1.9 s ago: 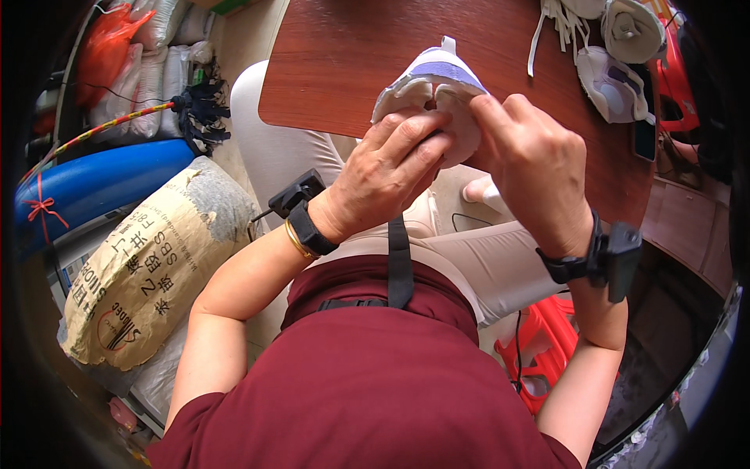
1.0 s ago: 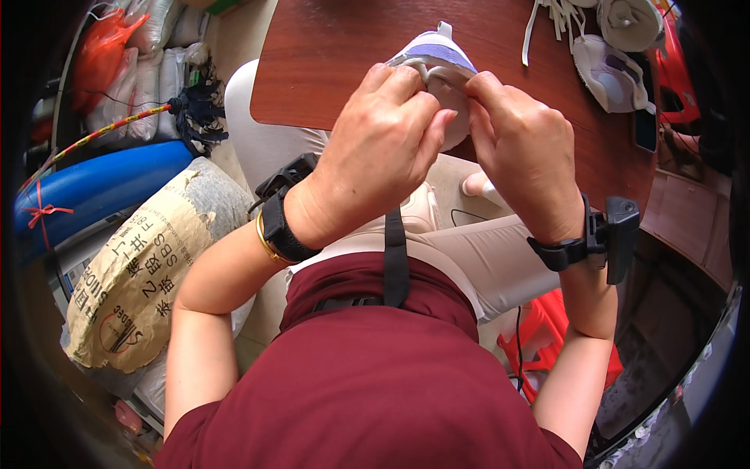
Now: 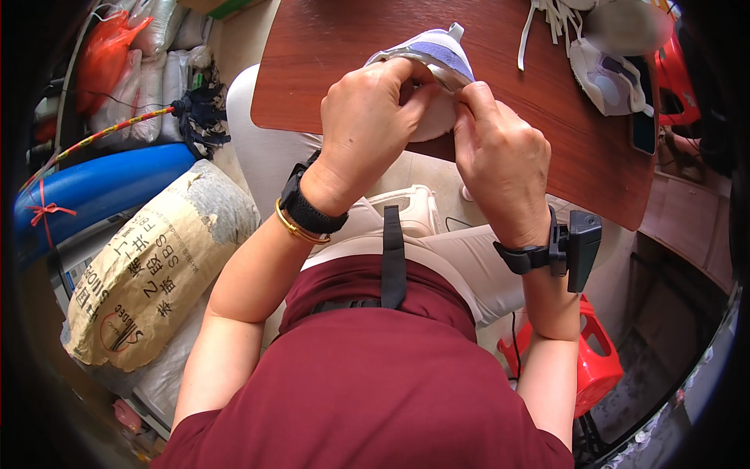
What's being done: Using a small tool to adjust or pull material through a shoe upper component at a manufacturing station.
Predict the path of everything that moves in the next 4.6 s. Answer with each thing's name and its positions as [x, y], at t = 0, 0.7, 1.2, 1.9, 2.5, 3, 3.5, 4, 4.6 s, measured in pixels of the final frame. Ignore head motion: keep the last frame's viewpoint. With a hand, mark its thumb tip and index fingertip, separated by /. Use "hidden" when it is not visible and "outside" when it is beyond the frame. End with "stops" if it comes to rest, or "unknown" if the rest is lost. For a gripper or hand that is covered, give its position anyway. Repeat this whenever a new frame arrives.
white and purple shoe upper: [429, 75] [425, 64] [428, 60] [420, 63] [419, 58] [415, 60] [407, 57] [411, 47] [408, 42]
red-handled hook tool: hidden hidden hidden hidden hidden [475, 110] [457, 78] [442, 62] [436, 61]
left hand: [432, 91]/[426, 77] [430, 76]/[408, 74] [426, 71]/[405, 77] [428, 73]/[409, 75] [419, 110]/[428, 68] [426, 105]/[428, 68] [410, 106]/[424, 77] [407, 107]/[424, 69] [412, 108]/[421, 65]
right hand: [463, 115]/[466, 99] [457, 105]/[463, 92] [459, 100]/[464, 85] [458, 104]/[459, 94] [456, 101]/[460, 88] [466, 104]/[468, 96] [452, 85]/[455, 73] [439, 62]/[448, 59] [435, 63]/[443, 60]

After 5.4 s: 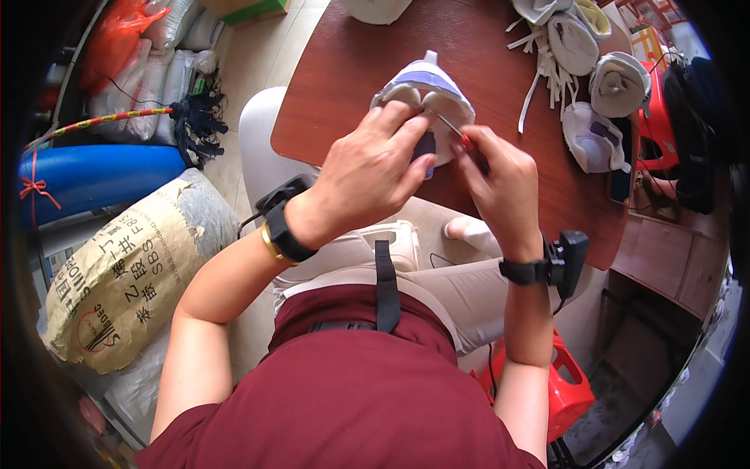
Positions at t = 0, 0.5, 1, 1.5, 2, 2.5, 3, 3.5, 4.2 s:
white and purple shoe upper: [427, 103] [429, 110] [443, 106] [450, 99] [467, 174] [471, 183] [479, 188] [482, 192] [480, 201]
red-handled hook tool: [465, 141] [512, 194] [503, 183] [492, 193] [513, 194] [505, 190] [501, 179] [503, 163] [504, 169]
left hand: [420, 162]/[431, 117] [371, 150]/[395, 128] [395, 169]/[403, 156] [406, 129]/[442, 97] [413, 156]/[435, 150] [428, 193]/[456, 182] [451, 174]/[463, 161] [460, 163]/[464, 155] [465, 157]/[464, 151]
right hand: [462, 145]/[467, 134] [490, 189]/[498, 173] [483, 179]/[490, 170] [474, 190]/[480, 181] [499, 206]/[517, 163] [475, 209]/[485, 159] [483, 202]/[499, 162] [491, 178]/[502, 151] [490, 185]/[504, 151]

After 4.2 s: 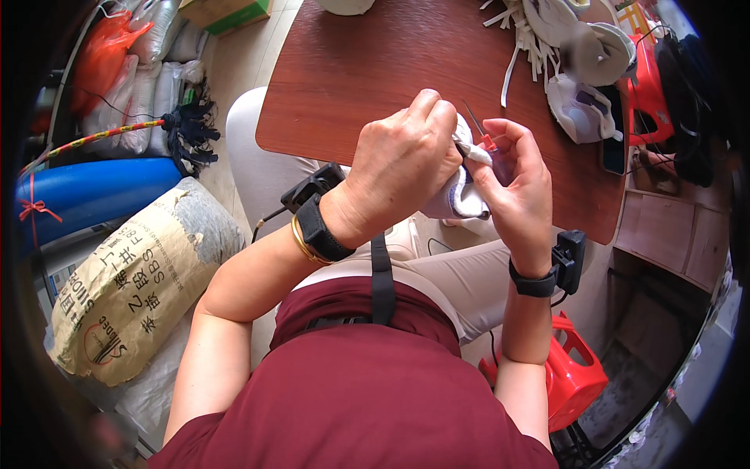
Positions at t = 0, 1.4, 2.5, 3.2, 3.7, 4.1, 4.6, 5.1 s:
white and purple shoe upper: [464, 176] [443, 173] [423, 174] [422, 161] [443, 155] [436, 158] [436, 147] [430, 165]
red-handled hook tool: [487, 143] [444, 129] [435, 111] [434, 127] [492, 142] [471, 147] [485, 144] [515, 138]
left hand: [446, 134]/[443, 128] [413, 153]/[424, 140] [400, 149]/[402, 130] [382, 153]/[392, 142] [389, 144]/[393, 131] [393, 141]/[394, 125] [393, 150]/[403, 122] [436, 149]/[429, 142]
right hand: [474, 161]/[486, 126] [438, 153]/[442, 126] [432, 127]/[437, 98] [428, 142]/[438, 116] [465, 147]/[480, 123] [445, 152]/[465, 124] [449, 153]/[474, 113] [462, 143]/[484, 102]

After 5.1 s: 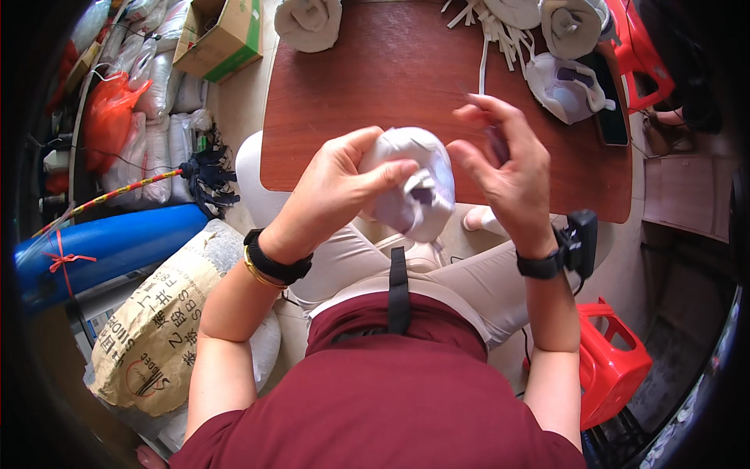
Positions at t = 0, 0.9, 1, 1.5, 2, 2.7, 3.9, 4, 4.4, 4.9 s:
white and purple shoe upper: [410, 183] [425, 155] [430, 145] [427, 139] [421, 137] [426, 139] [419, 153] [427, 160] [434, 152] [430, 151]
red-handled hook tool: [495, 136] [479, 210] [438, 217] [460, 170] [455, 173] [451, 171] [473, 190] [475, 188] [486, 201] [466, 184]
left hand: [417, 164]/[413, 159] [414, 172]/[403, 143] [417, 171]/[408, 141] [421, 179]/[415, 157] [423, 189]/[412, 165] [411, 179]/[412, 162] [395, 128]/[408, 128] [404, 134]/[415, 137] [418, 151]/[423, 147] [421, 158]/[421, 156]
right hand: [444, 153]/[457, 107] [449, 202]/[456, 184] [421, 213]/[423, 193] [440, 165]/[454, 157] [435, 173]/[450, 156] [425, 173]/[434, 169] [440, 193]/[457, 170] [441, 185]/[463, 161] [449, 195]/[465, 182] [433, 185]/[439, 183]

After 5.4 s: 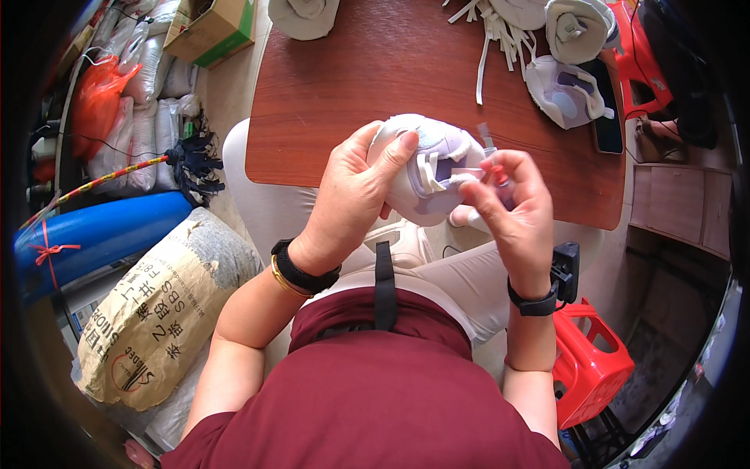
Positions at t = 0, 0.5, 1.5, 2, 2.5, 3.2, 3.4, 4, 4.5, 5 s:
white and purple shoe upper: [427, 166] [429, 150] [452, 165] [451, 172] [444, 188] [432, 217] [429, 208] [444, 201] [431, 151] [447, 138]
red-handled hook tool: [498, 175] [472, 186] [501, 197] [477, 200] [459, 222] [474, 238] [473, 230] [498, 175] [498, 147] [517, 183]
left hand: [415, 138]/[419, 143] [423, 163]/[427, 145] [428, 166]/[438, 153] [431, 163]/[438, 154] [434, 173]/[437, 166] [423, 195]/[431, 184] [419, 186]/[424, 190] [427, 216]/[429, 188] [405, 163]/[412, 144] [406, 124]/[432, 134]
right hand: [467, 180]/[479, 170] [441, 181]/[459, 172] [479, 194]/[483, 177] [475, 198]/[477, 179] [461, 220]/[457, 195] [459, 227]/[465, 210] [467, 216]/[473, 196] [466, 187]/[463, 171] [486, 148]/[487, 134] [488, 174]/[481, 169]

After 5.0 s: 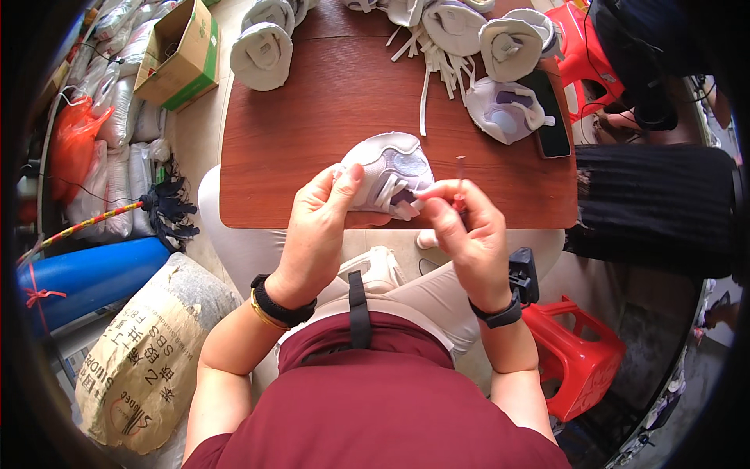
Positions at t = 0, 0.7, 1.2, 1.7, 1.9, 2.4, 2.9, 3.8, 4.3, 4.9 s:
white and purple shoe upper: [387, 174] [379, 205] [229, 96] [257, 73] [265, 76] [253, 81] stops
red-handled hook tool: [459, 203] [457, 188] [446, 204] [436, 215] [427, 214] [528, 124] [505, 175] [407, 236] [423, 133] [418, 202]
white and purple shoe upper: [505, 110] [505, 110] [505, 110] [505, 110] [505, 110] [491, 109] [466, 150] [343, 190] [350, 202] [370, 210]
flat white shoelace: [423, 102] [423, 102] [423, 102] [423, 102] [423, 102] [423, 102] [423, 102] [423, 102] [418, 95] [379, 210]
left hand: [353, 165]/[378, 169] [351, 174]/[372, 176] [241, 145]/[254, 118] [251, 113]/[268, 93] [272, 123]/[282, 87] [251, 154]/[261, 126] [368, 250]/[383, 229] [312, 191]/[320, 186] [323, 194]/[328, 190] [360, 206]/[364, 198]
right hand: [431, 198]/[425, 195] [426, 182]/[426, 188] [419, 203]/[419, 210] [406, 214]/[408, 217] [401, 212]/[405, 214] [518, 123]/[531, 108] [495, 181]/[492, 161] [381, 238]/[374, 196] [421, 138]/[424, 135] [397, 210]/[396, 199]

